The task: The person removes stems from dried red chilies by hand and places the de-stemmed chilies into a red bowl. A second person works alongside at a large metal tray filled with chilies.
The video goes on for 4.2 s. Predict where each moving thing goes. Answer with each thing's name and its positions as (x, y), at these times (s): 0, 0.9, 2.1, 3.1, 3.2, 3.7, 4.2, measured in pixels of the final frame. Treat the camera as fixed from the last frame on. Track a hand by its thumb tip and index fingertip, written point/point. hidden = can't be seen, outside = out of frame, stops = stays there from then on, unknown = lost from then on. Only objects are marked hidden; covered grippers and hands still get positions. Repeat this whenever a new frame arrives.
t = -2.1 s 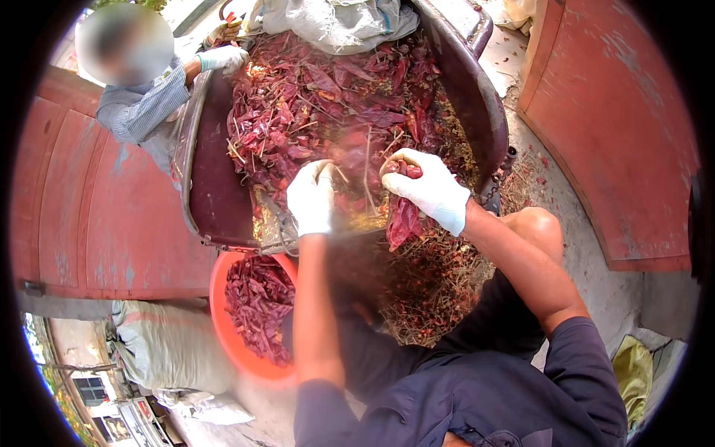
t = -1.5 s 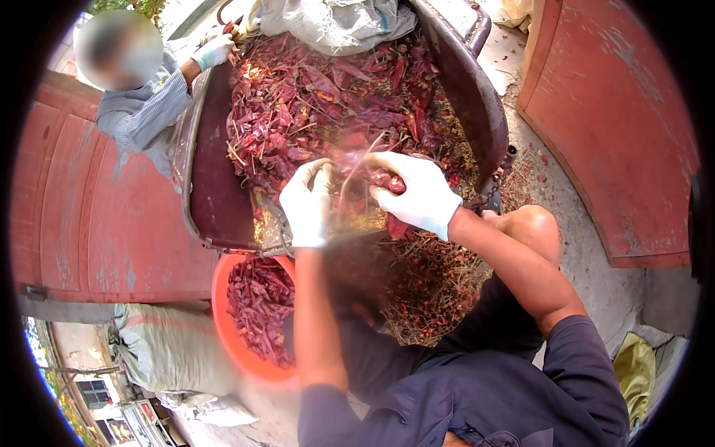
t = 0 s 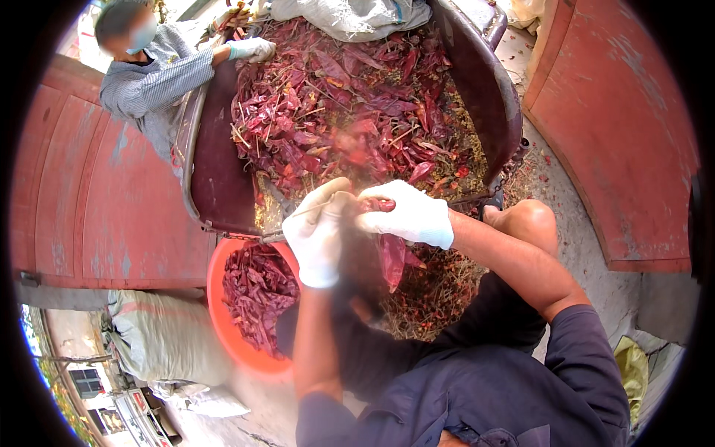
bunch of dried red chilies: (391, 244) (403, 210) hidden hidden hidden hidden hidden
small dried chili piece: hidden hidden (336, 192) (388, 213) (388, 216) (396, 205) (403, 206)
left hand: (340, 193)/(340, 182) (309, 206)/(322, 205) (318, 185)/(321, 186) (388, 226)/(377, 210) (391, 228)/(380, 211) (393, 214)/(394, 203) (400, 217)/(399, 209)
right hand: (358, 222)/(353, 217) (390, 174)/(373, 175) (341, 189)/(339, 169) (386, 213)/(397, 209) (388, 210)/(395, 216) (400, 211)/(400, 217) (402, 210)/(413, 211)

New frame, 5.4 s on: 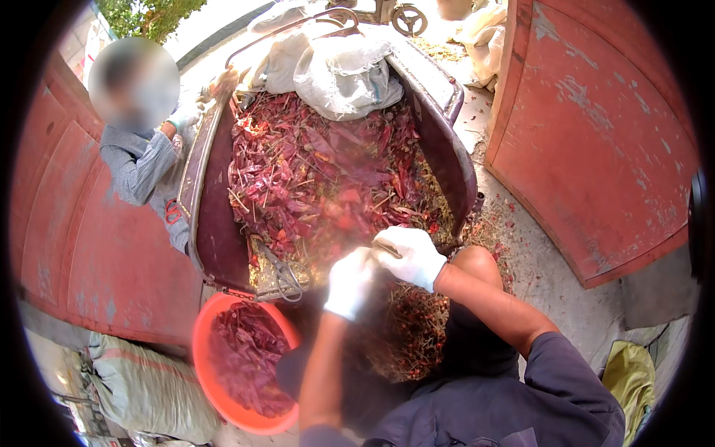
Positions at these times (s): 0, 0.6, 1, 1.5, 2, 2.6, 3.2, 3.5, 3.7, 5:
left hand: (374, 257)/(372, 260) (386, 266)/(384, 267) (385, 258)/(386, 267) (327, 245)/(347, 246) (335, 244)/(352, 245) (354, 242)/(356, 239) (384, 270)/(376, 264) (394, 284)/(385, 280) (398, 285)/(387, 282) (346, 247)/(349, 242)
right hand: (377, 252)/(377, 246) (377, 257)/(383, 255) (384, 234)/(385, 242) (413, 200)/(408, 194) (415, 198)/(404, 191) (404, 195)/(405, 190) (387, 265)/(400, 260) (392, 273)/(397, 275) (392, 261)/(400, 283) (383, 263)/(375, 262)

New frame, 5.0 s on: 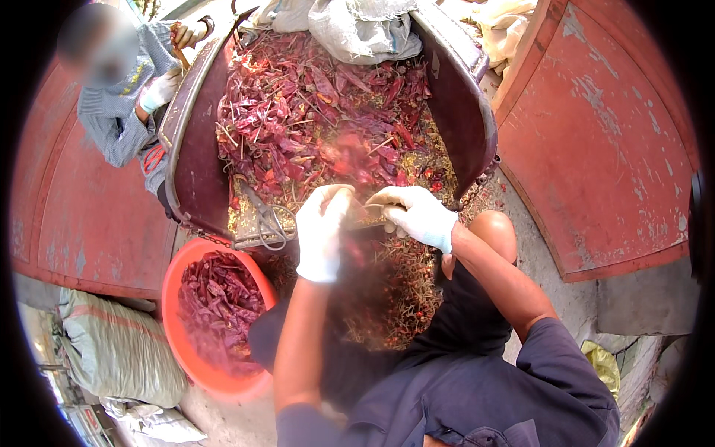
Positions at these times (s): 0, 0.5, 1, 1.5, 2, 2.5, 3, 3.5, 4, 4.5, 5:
long dried red chili: hidden (332, 251) (347, 247) (351, 244) (352, 243) (360, 253) (357, 252) (364, 249) hidden hidden hidden
dried red chili with stem: hidden hidden hidden hidden hidden hidden (360, 166) (363, 179) (358, 195) (365, 210) (378, 226)
left hand: (346, 191)/(349, 187) (316, 196)/(325, 194) (333, 188)/(338, 185) (327, 183)/(339, 193) (326, 186)/(340, 191) (340, 186)/(356, 195) (344, 200)/(346, 193) (343, 188)/(353, 191) (355, 199)/(348, 202) (378, 219)/(369, 204) (363, 208)/(361, 204)
right hand: (382, 216)/(373, 214) (366, 184)/(378, 175) (393, 171)/(394, 169) (386, 190)/(380, 181) (387, 160)/(385, 160) (377, 201)/(367, 193) (374, 165)/(379, 158) (384, 190)/(385, 183) (370, 200)/(386, 198) (367, 202)/(373, 206) (390, 159)/(384, 170)

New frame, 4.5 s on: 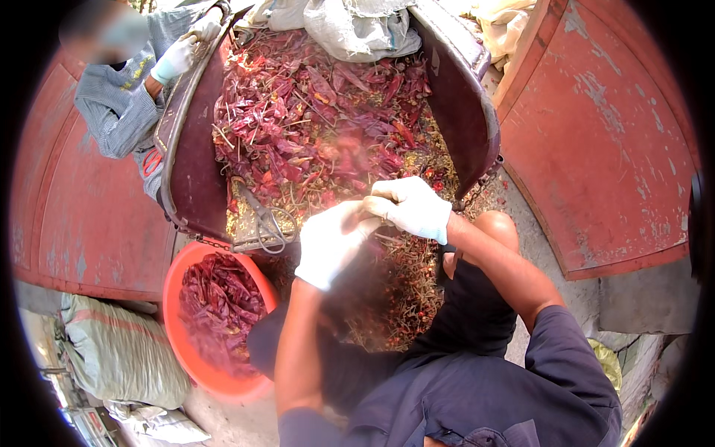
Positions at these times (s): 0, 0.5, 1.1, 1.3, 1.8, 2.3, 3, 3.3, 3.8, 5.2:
dried red chili with stem: (363, 212) (377, 229) (362, 215) (355, 213) (376, 237) (384, 244) (411, 294) hidden hidden hidden
left hand: (377, 221)/(367, 206) (361, 210)/(360, 206) (346, 204)/(346, 197) (338, 202)/(333, 195) (373, 244)/(374, 236) (394, 252)/(389, 233) (407, 281)/(402, 274) (246, 300)/(243, 291) (233, 279)/(229, 270) (330, 161)/(324, 153)
right hand: (365, 204)/(371, 208) (389, 160)/(382, 171) (383, 221)/(383, 215) (403, 218)/(407, 209) (380, 237)/(388, 231) (392, 231)/(402, 236) (450, 203)/(445, 229) (407, 256)/(398, 243) (367, 272)/(358, 266) (356, 225)/(353, 223)

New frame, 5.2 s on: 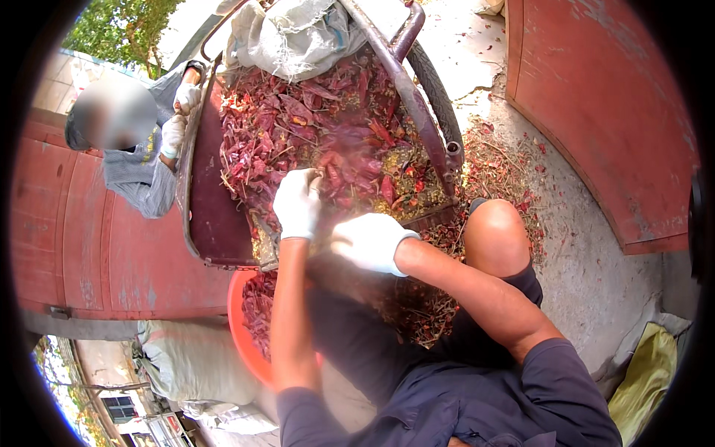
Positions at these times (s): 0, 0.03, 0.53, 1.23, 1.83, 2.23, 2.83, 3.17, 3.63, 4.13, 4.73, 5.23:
handful of dried red chilies: hidden hidden (332, 225) (348, 266) (355, 253) (360, 244) (384, 238) (381, 247) (372, 238) (373, 232) (375, 226) (354, 244)
left hand: (317, 180)/(311, 174) (312, 180)/(306, 175) (328, 238)/(325, 226) (337, 258)/(335, 253) (320, 202)/(319, 203) (325, 195)/(321, 192) (331, 210)/(330, 199) (327, 183)/(335, 175) (338, 210)/(336, 207) (363, 176)/(372, 163) (329, 192)/(324, 189) (341, 245)/(334, 234)
right hand: (335, 243)/(340, 239) (333, 239)/(339, 233) (329, 232)/(329, 213) (346, 267)/(350, 255) (337, 268)/(345, 273) (346, 224)/(339, 229) (371, 197)/(364, 203) (356, 214)/(348, 211) (351, 207)/(350, 206) (347, 260)/(345, 265) (357, 208)/(357, 202) (349, 244)/(348, 222)

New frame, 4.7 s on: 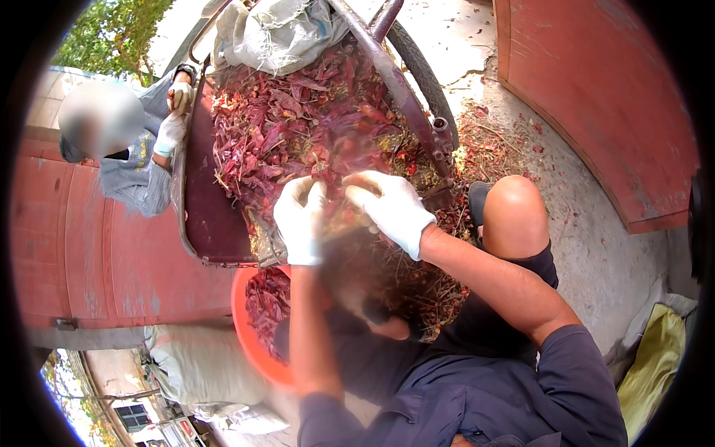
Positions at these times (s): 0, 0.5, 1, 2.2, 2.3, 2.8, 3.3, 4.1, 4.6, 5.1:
handful of dried red chilies: (366, 215) (347, 234) hidden hidden hidden (344, 253) (346, 271) (362, 306) (352, 258) (360, 252)
left hand: (319, 184)/(314, 181) (333, 236)/(326, 226) (329, 240)/(333, 236) (317, 213)/(309, 206) (322, 206)/(313, 199) (300, 232)/(304, 228) (319, 252)/(328, 251) (328, 213)/(317, 209) (323, 240)/(318, 237) (332, 238)/(331, 229)
right hand: (347, 196)/(347, 191) (342, 235)/(340, 212) (340, 249)/(349, 243) (339, 273)/(336, 272) (337, 272)/(336, 269) (329, 244)/(340, 232) (333, 265)/(341, 258) (342, 294)/(341, 292) (345, 243)/(345, 248) (349, 231)/(352, 243)

